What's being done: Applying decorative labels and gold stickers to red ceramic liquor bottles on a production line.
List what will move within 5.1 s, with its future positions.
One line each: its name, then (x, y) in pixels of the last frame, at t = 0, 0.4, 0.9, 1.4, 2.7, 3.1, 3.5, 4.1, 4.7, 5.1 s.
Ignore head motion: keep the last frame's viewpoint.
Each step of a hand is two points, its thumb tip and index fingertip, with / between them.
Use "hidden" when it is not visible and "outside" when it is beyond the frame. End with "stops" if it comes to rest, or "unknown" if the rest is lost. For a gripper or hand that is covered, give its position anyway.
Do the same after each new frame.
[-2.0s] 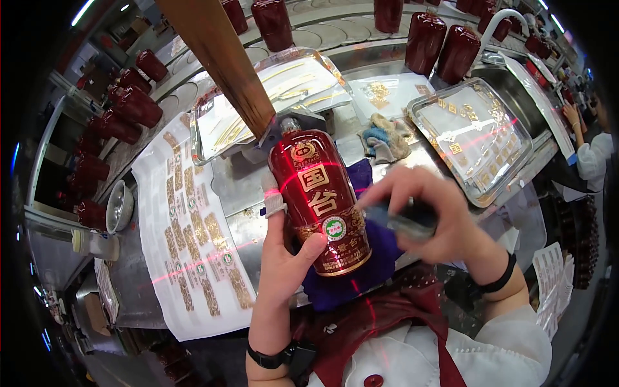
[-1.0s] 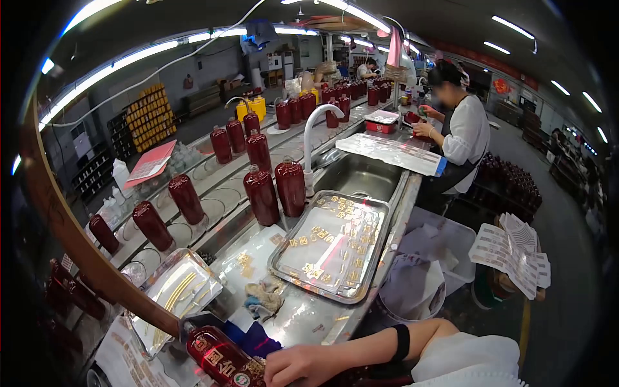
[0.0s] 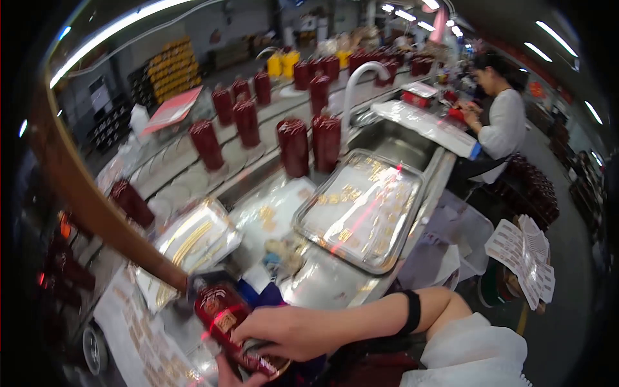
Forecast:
dark blue-grey squeegee pad: (256, 345) (302, 380) (307, 357) (268, 319) (283, 315) (279, 316) (280, 300) (281, 344) (269, 315) (279, 368)
left hand: (266, 374)/(229, 337) (252, 367)/(219, 325) (275, 368)/(226, 328) (250, 354)/(226, 325) (228, 338)/(205, 309) (258, 356)/(216, 318) (253, 343)/(218, 316) (225, 338)/(214, 312) (266, 346)/(214, 318) (239, 334)/(214, 311)
right hand: (261, 352)/(240, 337) (312, 378)/(303, 381) (316, 351)/(309, 354) (269, 332)/(255, 314) (270, 345)/(256, 289) (267, 350)/(252, 295) (271, 320)/(259, 278) (279, 352)/(264, 342) (269, 327)/(255, 312) (289, 363)/(273, 363)

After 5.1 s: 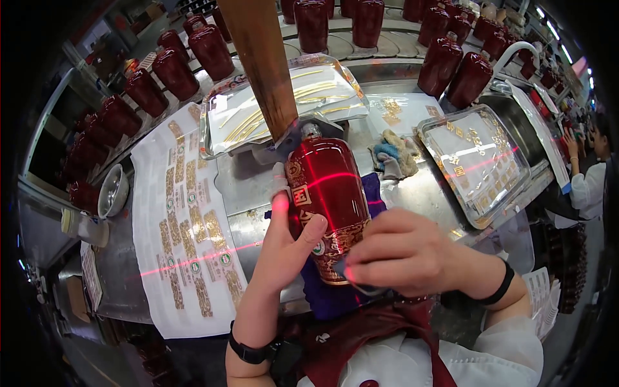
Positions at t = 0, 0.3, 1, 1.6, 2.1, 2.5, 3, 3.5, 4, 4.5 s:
dark blue-grey squeegee pad: (360, 279) (362, 282) (382, 219) (384, 219) (385, 219) (347, 232) (380, 239) (348, 249) (386, 294) (367, 269)
left hand: (324, 216)/(295, 179) (323, 209)/(304, 175) (324, 231)/(291, 193) (337, 247)/(308, 202) (338, 249)/(309, 198) (341, 249)/(320, 207) (323, 240)/(297, 200) (322, 252)/(301, 201) (355, 278)/(309, 217) (322, 245)/(309, 214)
right hand: (373, 276)/(361, 270) (373, 272)/(364, 269) (359, 242)/(360, 182) (357, 248)/(358, 182) (378, 226)/(379, 206) (347, 240)/(329, 221) (371, 247)/(367, 226) (360, 253)/(344, 247) (388, 292)/(384, 283) (376, 276)/(369, 262)

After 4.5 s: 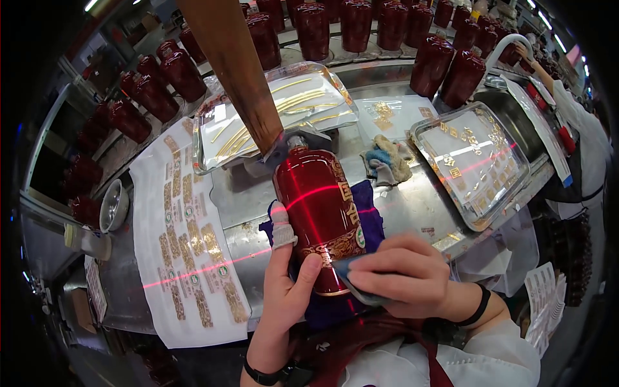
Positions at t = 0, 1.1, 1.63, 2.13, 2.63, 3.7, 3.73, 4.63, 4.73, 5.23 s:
dark blue-grey squeegee pad: (358, 281) (346, 300) (347, 284) (352, 239) (335, 319) (377, 273) (380, 268) (366, 293) (379, 251) (368, 278)
left hand: (315, 257)/(302, 226) (358, 284)/(294, 216) (323, 266)/(297, 221) (339, 266)/(307, 222) (296, 264)/(285, 217) (334, 307)/(287, 221) (339, 299)/(296, 227) (345, 300)/(270, 213) (347, 294)/(275, 214) (352, 285)/(304, 228)
right hand: (368, 287)/(358, 275) (362, 298)/(348, 288) (359, 283)/(346, 278) (346, 247)/(335, 227) (352, 315)/(337, 307) (379, 278)/(369, 261) (375, 283)/(364, 270) (367, 290)/(361, 280) (370, 260)/(367, 238) (377, 287)/(369, 284)

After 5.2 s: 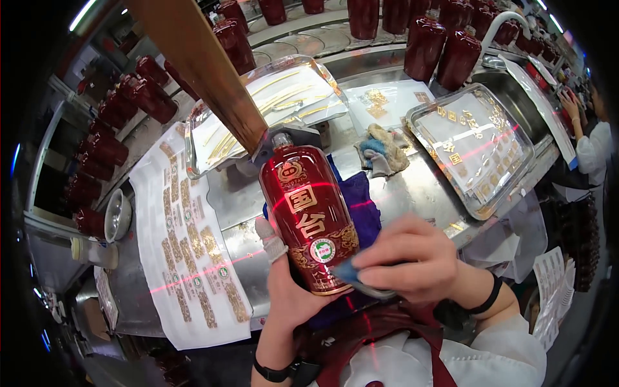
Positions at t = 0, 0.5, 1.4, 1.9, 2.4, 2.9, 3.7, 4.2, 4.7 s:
dark blue-grey squeegee pad: (362, 280) (337, 171) (334, 289) (315, 184) (313, 179) (375, 271) (361, 237) (357, 263) (366, 303)
left hand: (350, 284)/(299, 228) (299, 224)/(251, 183) (284, 236)/(261, 174) (323, 235)/(268, 173) (304, 214)/(260, 166) (350, 317)/(272, 220) (364, 282)/(280, 218) (358, 275)/(257, 234) (361, 272)/(271, 231)
right hand: (372, 288)/(363, 286) (324, 195)/(318, 167) (349, 269)/(332, 270) (313, 202)/(298, 175) (310, 187)/(294, 161) (374, 282)/(363, 276) (360, 252)/(352, 233) (372, 266)/(363, 262) (373, 295)/(365, 293)

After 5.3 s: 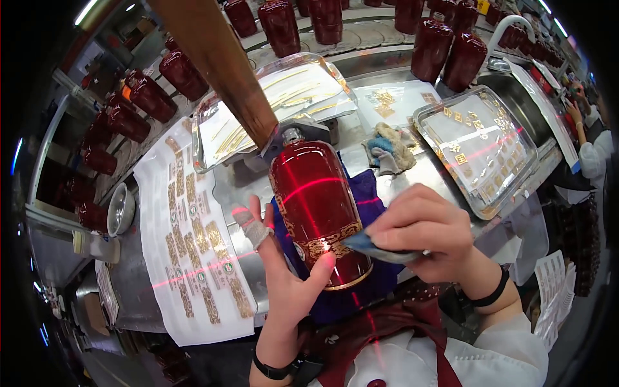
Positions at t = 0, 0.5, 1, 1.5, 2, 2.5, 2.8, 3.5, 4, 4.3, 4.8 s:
dark blue-grey squeegee pad: (380, 250) (375, 267) (371, 235) (375, 282) (417, 238) (398, 272) (409, 262) (424, 246) (405, 268) (418, 254) (399, 271)
left hand: (332, 257)/(238, 208) (359, 268)/(288, 213) (359, 279)/(283, 215) (362, 279)/(278, 214) (359, 281)/(276, 215) (361, 272)/(275, 215) (362, 279)/(269, 221) (358, 276)/(250, 290) (360, 274)/(289, 259) (351, 279)/(254, 304) (356, 276)/(276, 263)
right hand: (383, 252)/(376, 242) (384, 262)/(380, 256) (363, 237)/(362, 220) (373, 285)/(374, 266) (400, 245)/(402, 233) (388, 276)/(389, 258) (396, 267)/(395, 253) (407, 252)/(408, 235) (396, 272)/(394, 254) (404, 258)/(403, 243) (394, 276)/(392, 256)

